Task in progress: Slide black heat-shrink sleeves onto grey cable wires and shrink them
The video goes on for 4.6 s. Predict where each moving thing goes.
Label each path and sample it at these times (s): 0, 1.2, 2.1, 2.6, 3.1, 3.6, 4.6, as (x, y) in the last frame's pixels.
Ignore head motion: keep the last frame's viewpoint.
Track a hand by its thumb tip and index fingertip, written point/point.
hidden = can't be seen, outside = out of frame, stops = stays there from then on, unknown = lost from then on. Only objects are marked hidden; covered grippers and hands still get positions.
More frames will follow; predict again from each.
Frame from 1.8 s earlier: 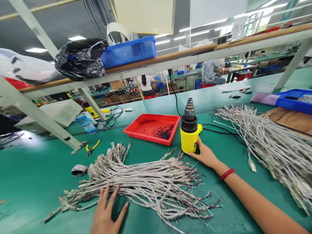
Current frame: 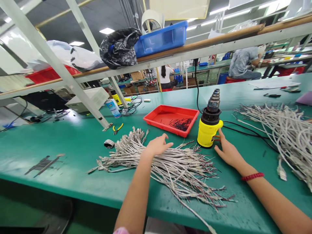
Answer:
grey cable with stripped wires: hidden (147, 106) (154, 108) (153, 108) (150, 109) stops
left hand: (171, 146)/(167, 142) (149, 107)/(152, 116) (157, 111)/(158, 120) (157, 111)/(160, 119) (154, 110)/(157, 117) (156, 111)/(157, 116) (149, 109)/(152, 122)
right hand: (215, 145)/(220, 128) (204, 144)/(214, 128) unknown

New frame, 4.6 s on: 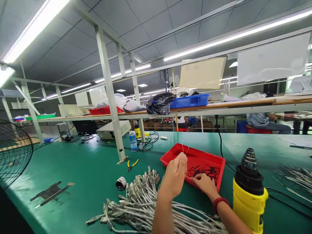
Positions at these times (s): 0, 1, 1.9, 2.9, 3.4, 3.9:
grey cable with stripped wires: (185, 155) (205, 181) (209, 182) stops
black heat-shrink sleeve: hidden (211, 168) (221, 168) (218, 170) stops
left hand: (185, 154)/(185, 168) (208, 179)/(206, 201) (211, 182)/(210, 201) (212, 184)/(210, 203) stops
right hand: (192, 177)/(193, 181) (216, 163)/(212, 164) (224, 160)/(221, 165) (225, 158)/(224, 165) stops

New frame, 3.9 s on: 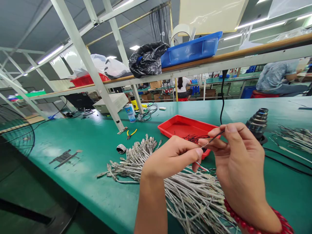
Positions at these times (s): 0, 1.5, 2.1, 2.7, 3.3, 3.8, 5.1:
grey cable with stripped wires: (200, 150) (189, 145) (188, 138) (192, 139) (193, 138) (184, 129) (192, 137)
black heat-shrink sleeve: (214, 138) (197, 140) (194, 130) (197, 128) (202, 129) (188, 117) (205, 126)
left hand: (202, 153)/(195, 172) (197, 130)/(199, 144) (192, 127)/(201, 128) (196, 142)/(196, 147) (195, 139)/(196, 145) (187, 129)/(183, 129) (201, 140)/(193, 150)
right hand: (229, 123)/(223, 134) (201, 134)/(199, 134) (213, 127)/(212, 124) (196, 131)/(201, 136) (196, 132)/(202, 136) (196, 134)/(198, 135) (197, 132)/(199, 134)

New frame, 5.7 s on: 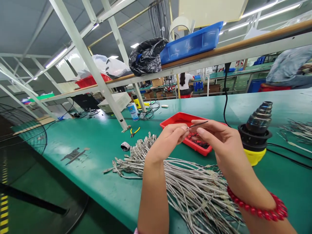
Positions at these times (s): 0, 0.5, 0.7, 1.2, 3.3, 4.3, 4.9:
grey cable with stripped wires: (188, 129) (189, 129) (190, 130) (204, 120) (255, 96) (251, 97) (253, 100)
black heat-shrink sleeve: (200, 124) (204, 124) (203, 124) (216, 110) (275, 94) (264, 94) (267, 93)
left hand: (187, 126)/(179, 138) (189, 126)/(184, 141) (191, 127)/(185, 142) (205, 116)/(202, 132) (257, 88)/(252, 107) (258, 89)/(242, 112) (258, 99)/(240, 106)
right hand: (196, 129)/(193, 126) (196, 126)/(194, 127) (196, 125)/(194, 127) (174, 141)/(179, 124) (225, 113)/(217, 107) (213, 125)/(209, 117) (224, 132)/(220, 121)

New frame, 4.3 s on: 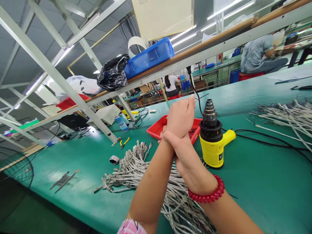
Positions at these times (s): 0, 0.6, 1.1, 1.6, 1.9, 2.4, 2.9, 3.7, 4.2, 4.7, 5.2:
grey cable with stripped wires: (194, 101) (200, 101) (199, 102) (201, 101) (197, 103) (191, 107) (194, 104) (191, 103) (197, 101) (201, 99) (199, 99)
black heat-shrink sleeve: (201, 97) (208, 94) (207, 94) (210, 95) (207, 98) (201, 101) (203, 101) (202, 99) (208, 98) (216, 95) (213, 96)
left hand: (196, 93)/(192, 113) (201, 101)/(195, 107) (200, 103)/(195, 106) (203, 100)/(197, 107) (199, 103)/(192, 112) (193, 106)/(187, 115) (194, 100)/(189, 116) (190, 100)/(187, 110) (196, 97)/(191, 108) (201, 96)/(197, 107) (200, 94)/(194, 109)
right hand: (161, 132)/(166, 123) (172, 136)/(171, 126) (171, 137)/(169, 121) (171, 133)/(172, 124) (167, 136)/(166, 127) (159, 144)/(160, 132) (161, 134)/(162, 126) (159, 124)/(163, 117) (166, 120)/(169, 113) (170, 117)/(172, 111) (167, 118)/(170, 111)

